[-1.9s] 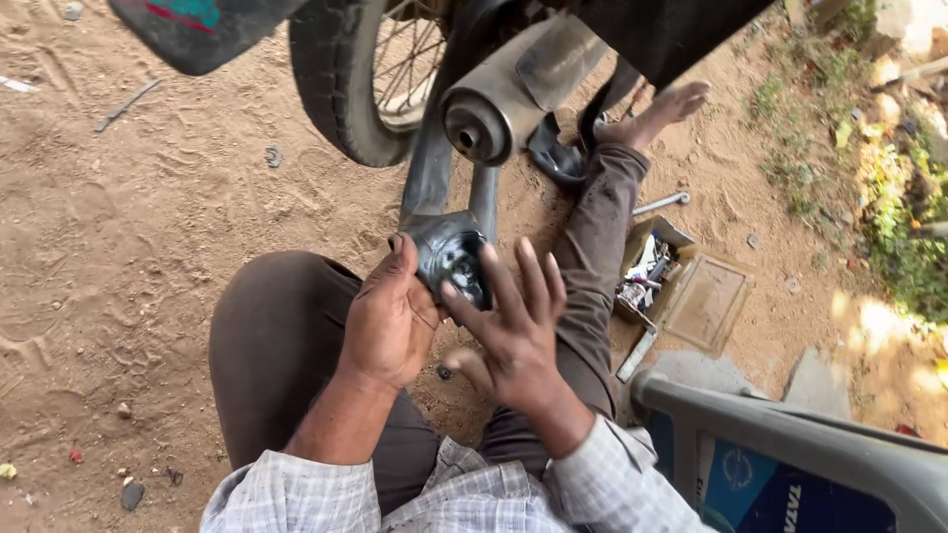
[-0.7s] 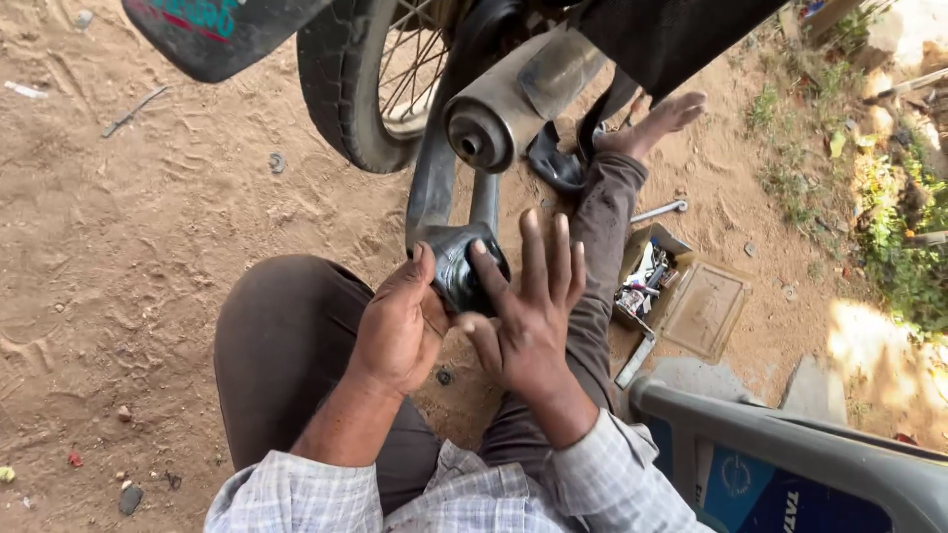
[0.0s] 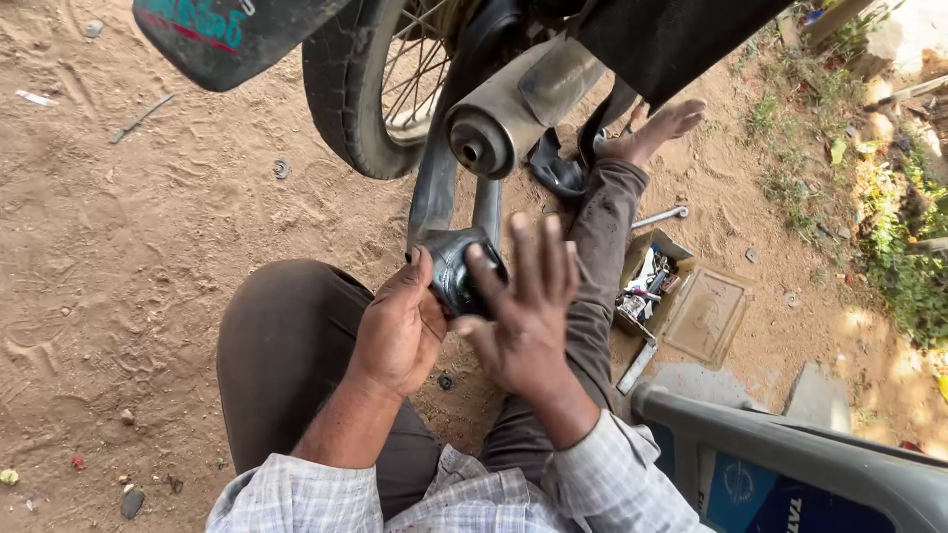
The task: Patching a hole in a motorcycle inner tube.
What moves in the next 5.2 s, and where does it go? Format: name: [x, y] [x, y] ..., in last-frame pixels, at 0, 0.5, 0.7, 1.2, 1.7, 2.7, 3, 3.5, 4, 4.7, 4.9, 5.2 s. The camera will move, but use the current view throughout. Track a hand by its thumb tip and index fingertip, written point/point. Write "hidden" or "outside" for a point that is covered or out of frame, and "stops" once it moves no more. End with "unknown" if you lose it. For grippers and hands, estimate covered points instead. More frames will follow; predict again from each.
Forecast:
black rubber inner tube: [462, 271] [460, 278] [465, 275] [463, 276] [457, 273] [460, 277] [458, 273] [459, 270] [490, 288] [499, 305] [495, 307] [490, 309]
left hand: [411, 254]/[460, 249] [410, 253]/[459, 246] [406, 249]/[454, 244] [406, 251]/[455, 246] [403, 251]/[454, 246] [405, 250]/[454, 240] [398, 245]/[450, 240] [384, 237]/[442, 225] [433, 230]/[424, 286] [432, 300]/[437, 304] [428, 297]/[433, 290] [428, 303]/[430, 297]
right hand: [461, 323]/[468, 255] [471, 325]/[479, 263] [488, 345]/[485, 282] [475, 347]/[475, 285] [460, 350]/[458, 285] [502, 325]/[495, 260] [502, 346]/[493, 277] [508, 324]/[525, 258] [579, 364]/[622, 300] [573, 343]/[572, 301] [568, 354]/[566, 303] [569, 348]/[580, 286]

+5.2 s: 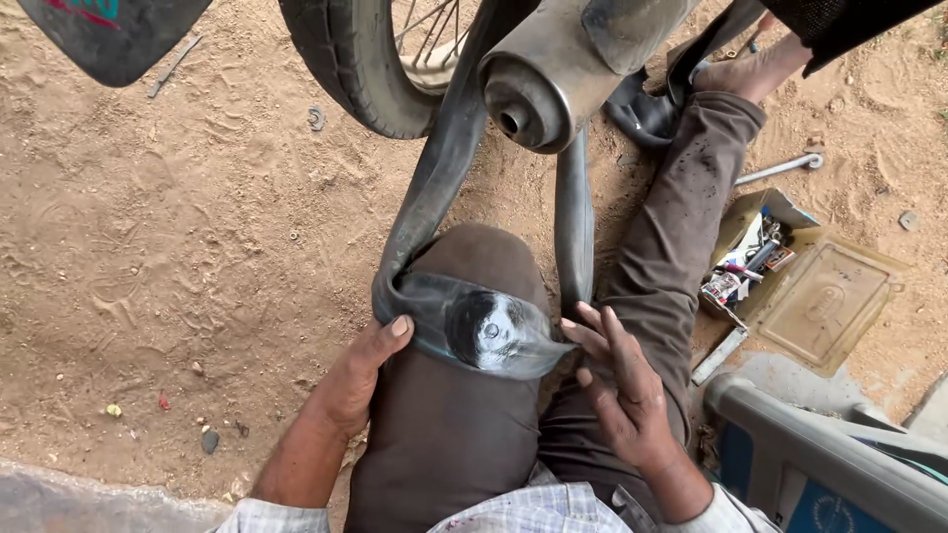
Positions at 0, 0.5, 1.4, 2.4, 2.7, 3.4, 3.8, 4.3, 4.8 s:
black rubber inner tube: [486, 329] [464, 318] stops
round valve stem patch: hidden hidden hidden outside [755, 477] [687, 382] [695, 390] [703, 400] [699, 413]
blue backing film: hidden hidden hidden outside [755, 477] [687, 382] [695, 390] [703, 400] [699, 413]
left hand: [406, 321]/[428, 296] [380, 326]/[403, 288] [492, 341]/[502, 328] [694, 491]/[701, 443] [721, 462]/[728, 459] [669, 374]/[669, 366] [678, 380]/[676, 374] [695, 398]/[694, 387] [688, 392]/[701, 394]
right hand: [588, 377]/[608, 304] [572, 376]/[605, 306] [843, 507]/outside outside [781, 491]/[776, 412] [772, 445]/[768, 383] [780, 408]/[738, 384] [732, 406]/[719, 387] [748, 412]/[723, 400]

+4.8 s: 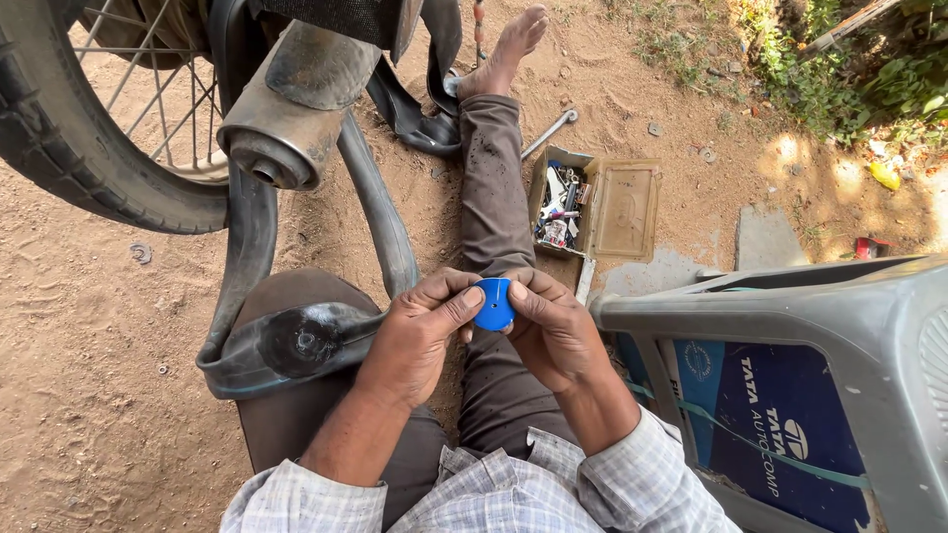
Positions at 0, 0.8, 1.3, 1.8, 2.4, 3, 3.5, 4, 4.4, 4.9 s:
round valve stem patch: [493, 303] [479, 294] [498, 302] [489, 296] [480, 304] [488, 271] [484, 303] [482, 318] [475, 310] [466, 295]
blue backing film: [493, 303] [479, 294] [498, 302] [489, 296] [480, 304] [488, 271] [484, 303] [482, 318] [475, 310] [466, 295]
thin metal pick: hidden hidden hidden hidden hidden [654, 141] [621, 168] [575, 205] [523, 247] [485, 313]
left hand: [473, 292]/[485, 289] [465, 291]/[466, 285] [491, 312]/[495, 297] [480, 311]/[474, 271] [477, 326]/[463, 284] [477, 290]/[472, 243] [474, 326]/[473, 257] [479, 353]/[486, 287] [474, 339]/[477, 282] [464, 319]/[462, 271]
right hand: [523, 284]/[507, 286] [504, 287]/[492, 279] [526, 281]/[524, 275] [592, 199]/[590, 198] [560, 176]/[560, 178] [636, 146]/[636, 146] [511, 276]/[502, 281] [504, 287]/[494, 288] [534, 276]/[509, 266] [500, 334]/[494, 327]

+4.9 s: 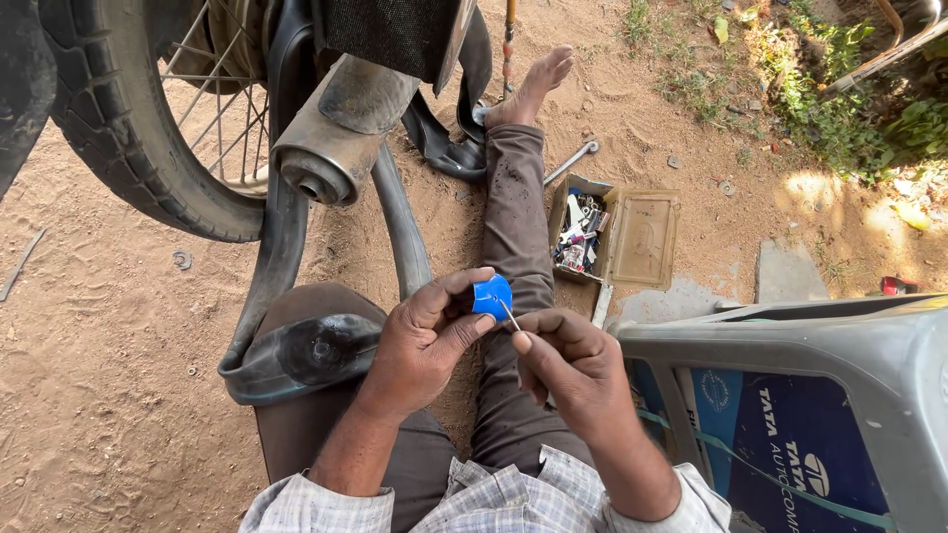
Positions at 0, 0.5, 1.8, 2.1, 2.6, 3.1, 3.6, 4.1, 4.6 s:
round valve stem patch: [493, 298] [493, 297] [497, 298] [496, 300] [503, 309] [504, 316] [499, 310] [462, 283] [464, 286]
blue backing film: [493, 298] [493, 297] [497, 296] [499, 294] [507, 300] [505, 302] [518, 289] [592, 275] [699, 227]
thin metal pick: [511, 317] [499, 319] [548, 303] [547, 302] [549, 292] [556, 282] [587, 260] [661, 259] hidden
left hand: [491, 321]/[491, 274] [490, 323]/[491, 275] [497, 326]/[497, 269] [496, 327]/[499, 271] [497, 321]/[502, 288] [497, 326]/[507, 315] [493, 323]/[499, 303] [456, 304]/[455, 279] [459, 306]/[462, 283]
right hand: [525, 338]/[519, 331] [511, 341]/[505, 334] [496, 323]/[505, 300] [503, 310]/[502, 302] [514, 307]/[512, 301] [521, 302]/[517, 299] [548, 274]/[548, 270] [619, 273]/[617, 266] [697, 232]/[693, 238]

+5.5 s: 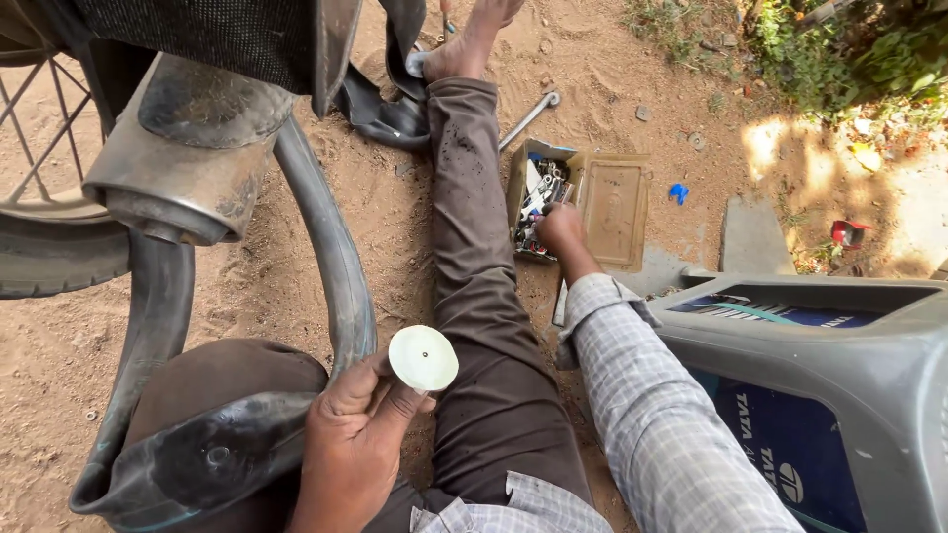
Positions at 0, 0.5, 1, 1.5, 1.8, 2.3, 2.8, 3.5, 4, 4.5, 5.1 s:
round valve stem patch: [424, 357] [417, 352] [393, 349] [378, 373] [374, 382] [369, 380] [415, 409] [425, 422] [430, 434] [434, 439] [433, 444]
crumpled glue tube: [533, 234] [552, 249] outside outside outside outside outside outside outside outside outside
left hand: [422, 381]/[419, 344] [422, 379]/[420, 343] [397, 372]/[394, 345] [381, 392]/[392, 379] [375, 404]/[373, 383] [376, 399]/[390, 385] [413, 431]/[406, 408] [424, 445]/[427, 419] [427, 457]/[429, 434] [430, 462]/[429, 434] [428, 465]/[427, 435]
right hand: [534, 217]/[543, 212] [563, 209]/[575, 220] [490, 349]/[482, 360] [435, 492]/[431, 471] [445, 474]/[449, 450] [487, 462]/[487, 417] [434, 480]/[428, 454] [570, 375]/[545, 364] [534, 364]/[519, 350] [479, 385]/[484, 369] [475, 383]/[484, 368]

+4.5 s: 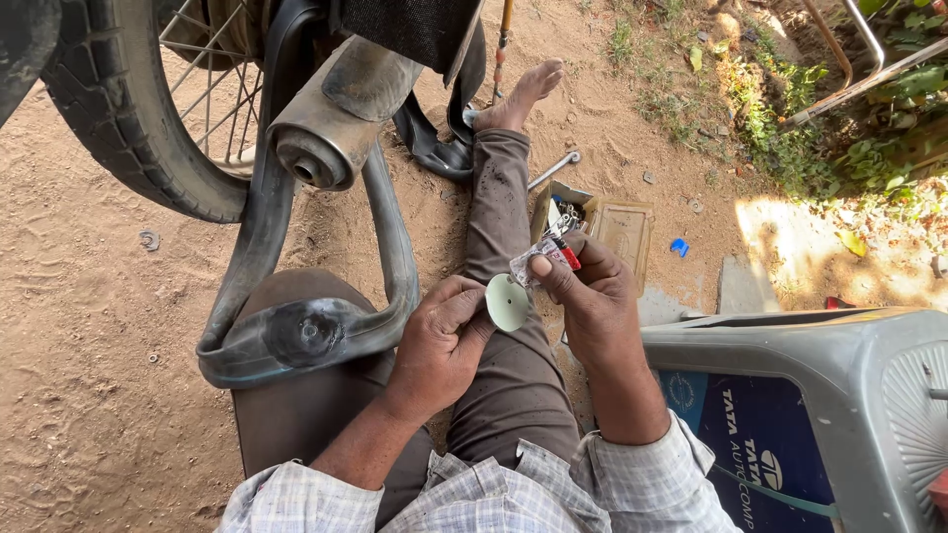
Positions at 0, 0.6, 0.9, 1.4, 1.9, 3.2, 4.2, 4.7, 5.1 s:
round valve stem patch: [507, 302] [507, 303] [506, 302] [504, 301] [500, 297] [488, 288] stops
crumpled glue tube: [544, 261] [542, 260] [541, 258] [542, 256] [547, 260] [542, 277] [537, 288] stops
left hand: [502, 318]/[504, 298] [502, 316]/[502, 297] [502, 316]/[503, 297] [498, 316]/[500, 295] [495, 311]/[496, 294] [484, 303]/[483, 285] stops
right hand: [543, 263]/[545, 259] [539, 263]/[545, 258] [540, 262]/[546, 255] [542, 261]/[546, 253] [549, 261]/[547, 252] [539, 283]/[545, 281] [533, 293]/[539, 292] [529, 296]/[535, 294] [522, 300]/[531, 298]

